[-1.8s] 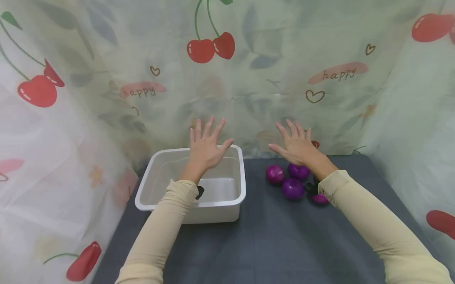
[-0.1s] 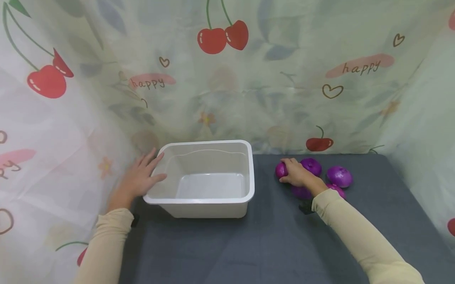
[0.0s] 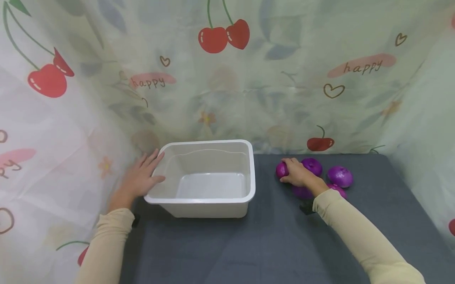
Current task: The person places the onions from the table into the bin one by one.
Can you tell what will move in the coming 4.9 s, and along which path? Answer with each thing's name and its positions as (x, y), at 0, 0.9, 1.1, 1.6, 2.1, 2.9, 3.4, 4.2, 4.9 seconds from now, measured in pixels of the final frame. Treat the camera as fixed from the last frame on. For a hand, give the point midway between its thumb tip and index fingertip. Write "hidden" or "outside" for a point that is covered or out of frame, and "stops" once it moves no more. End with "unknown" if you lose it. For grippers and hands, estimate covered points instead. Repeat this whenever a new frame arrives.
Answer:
small magenta onion: (284, 170) (267, 146) (253, 144) (218, 142) (194, 154) (187, 166) (187, 171) (187, 185) (187, 185)
right hand: (279, 167) (261, 146) (248, 143) (214, 141) (193, 153) (186, 165) (186, 166) (197, 150) (258, 136)

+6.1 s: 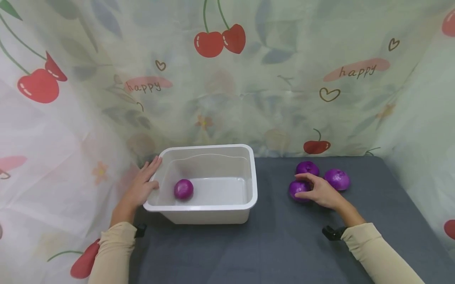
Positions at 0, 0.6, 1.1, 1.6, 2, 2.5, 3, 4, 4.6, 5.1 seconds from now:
purple onion with pale underside: (300, 190) (294, 193) (291, 182) (277, 160) (252, 143) (219, 134) (192, 147) (192, 172) (222, 197) (222, 197)
right hand: (292, 184) (286, 190) (284, 180) (269, 157) (246, 140) (213, 133) (189, 146) (190, 174) (191, 174) (184, 166)

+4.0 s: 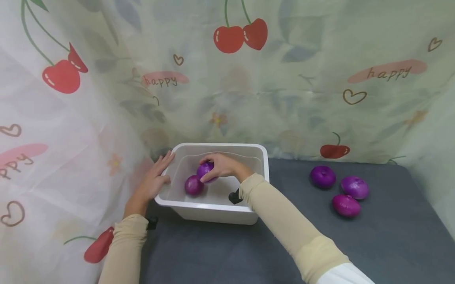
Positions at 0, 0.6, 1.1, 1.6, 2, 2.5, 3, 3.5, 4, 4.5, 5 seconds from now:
purple onion with pale underside: (206, 171) (236, 200) stops
purple onion with pale underside: (323, 177) (323, 177) (323, 177) (323, 177) (323, 177) (323, 177) (323, 177) (323, 177) (323, 178) (320, 176) (309, 159)
right hand: (202, 171) (203, 171) (196, 163) (218, 147) (252, 139) (286, 142) (312, 152) (314, 162) (309, 172) (309, 167) (297, 152)

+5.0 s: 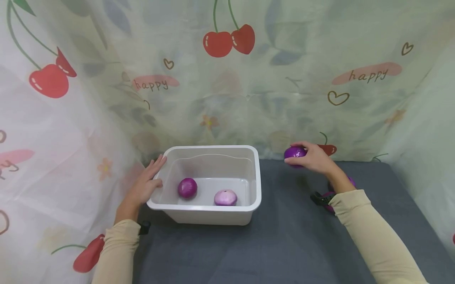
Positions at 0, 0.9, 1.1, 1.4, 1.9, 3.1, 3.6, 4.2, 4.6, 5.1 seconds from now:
purple onion with pale underside: (296, 156) (242, 135) (227, 140) (207, 149) (193, 161) (223, 184) stops
right hand: (286, 152) (231, 132) (216, 136) (199, 146) (189, 161) (195, 170) (190, 162) (231, 140) (267, 139) (312, 148)

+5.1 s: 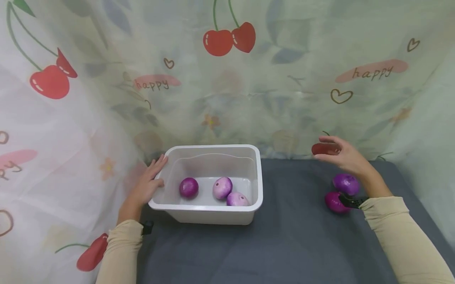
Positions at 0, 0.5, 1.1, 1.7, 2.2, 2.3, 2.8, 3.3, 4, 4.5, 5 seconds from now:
large violet onion: (346, 184) (346, 184) (346, 183) (344, 176) (323, 162) (319, 160) (282, 144) (236, 142) (192, 165) (192, 178) (199, 183)
right hand: (315, 147) (335, 165) (337, 177) (336, 171) (317, 157) (313, 154) (277, 139) (231, 138) (188, 163) (188, 175) (194, 181)

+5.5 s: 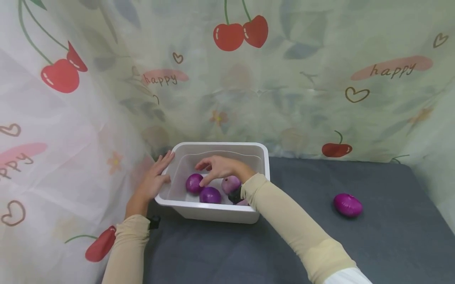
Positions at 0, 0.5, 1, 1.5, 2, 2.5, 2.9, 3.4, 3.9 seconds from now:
flat magenta onion: (348, 205) (348, 205) (348, 205) (348, 205) (348, 205) (348, 205) (350, 203) (349, 203) (331, 183)
right hand: (199, 175) (202, 158) (232, 148) (284, 146) (322, 163) (334, 185) (336, 196) (335, 197) (319, 176)

